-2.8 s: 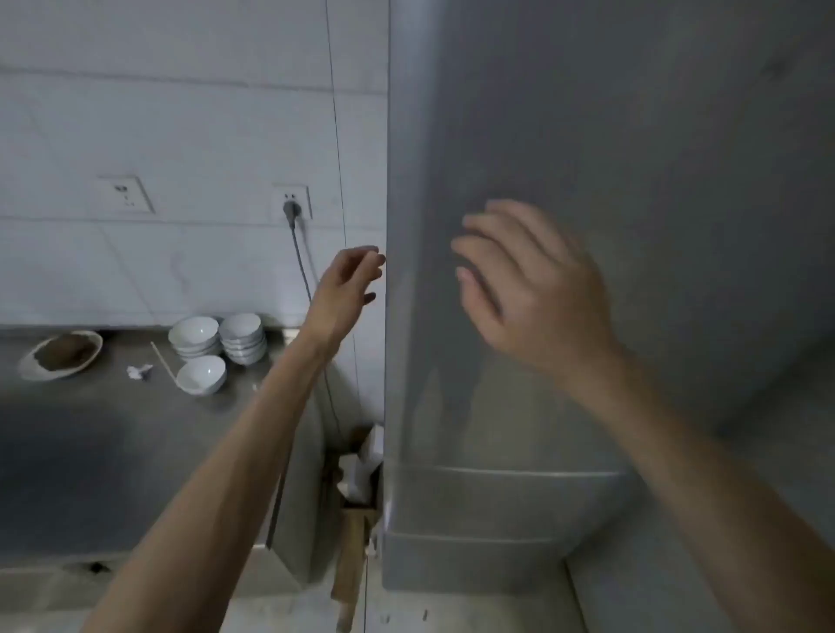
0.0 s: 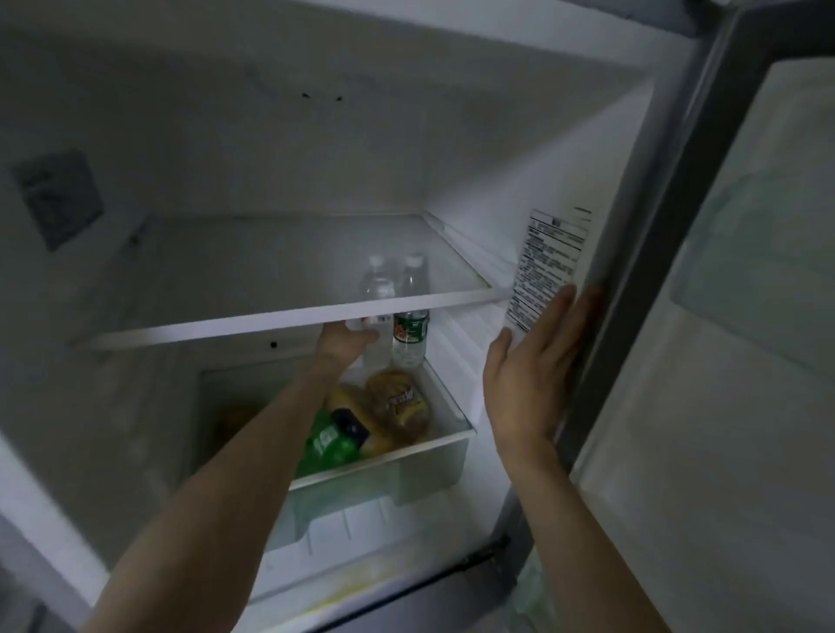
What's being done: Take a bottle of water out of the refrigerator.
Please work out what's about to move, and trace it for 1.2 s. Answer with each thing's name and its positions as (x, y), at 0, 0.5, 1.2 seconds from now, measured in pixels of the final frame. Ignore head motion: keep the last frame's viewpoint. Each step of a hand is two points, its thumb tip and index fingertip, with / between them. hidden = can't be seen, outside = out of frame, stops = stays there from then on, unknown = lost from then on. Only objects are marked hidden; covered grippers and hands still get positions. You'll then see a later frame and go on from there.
clear water bottle with white cap: (377, 313) (366, 324) (210, 552)
left hand: (379, 333)/(356, 318) (395, 324)/(382, 319) (260, 579)/(205, 515)
right hand: (515, 326)/(576, 296) (528, 325)/(582, 297) outside

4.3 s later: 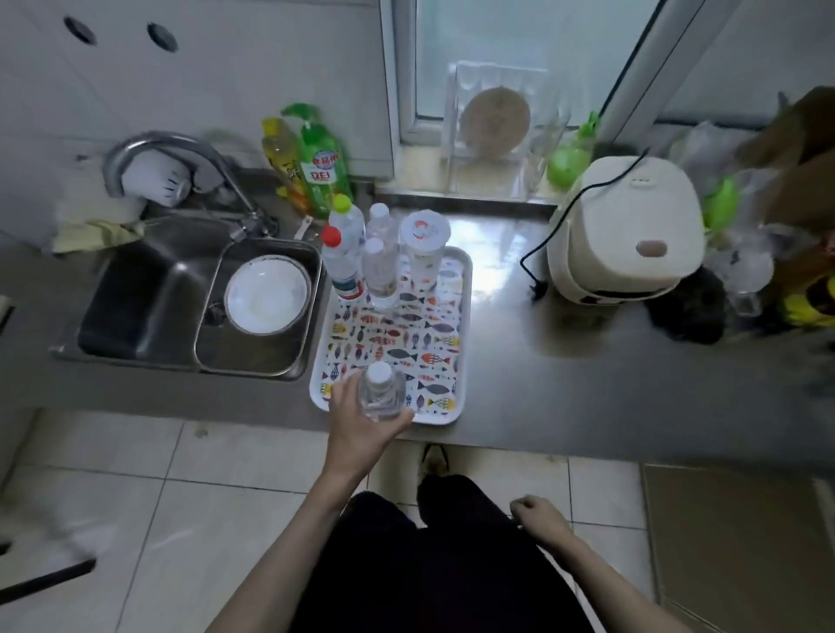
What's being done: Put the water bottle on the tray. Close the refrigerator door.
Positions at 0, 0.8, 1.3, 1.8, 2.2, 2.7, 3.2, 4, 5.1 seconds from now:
clear water bottle with white cap: (382, 393) (424, 291) (418, 288) (414, 287) (414, 287) hidden hidden hidden hidden
left hand: (414, 410)/(381, 378) (446, 286)/(407, 267) (444, 283)/(407, 280) (438, 378)/(432, 382) (473, 542)/(456, 541) outside outside outside unknown
right hand: (520, 511)/(518, 520) (518, 448)/(512, 453) (483, 447)/(475, 455) (494, 504)/(489, 507) outside outside outside unknown

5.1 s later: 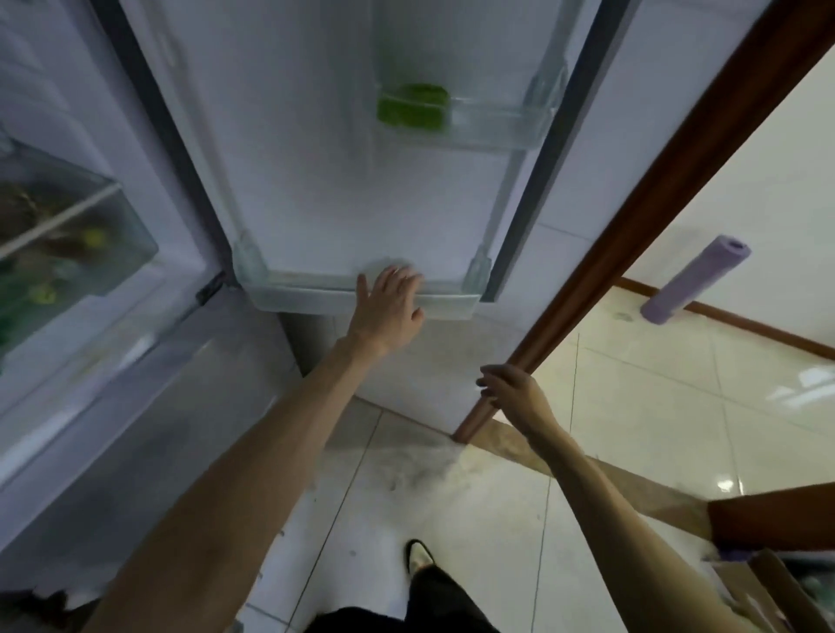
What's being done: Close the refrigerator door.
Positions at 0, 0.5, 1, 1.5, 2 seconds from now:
gray refrigerator door: (372, 150) (264, 136) outside hidden outside

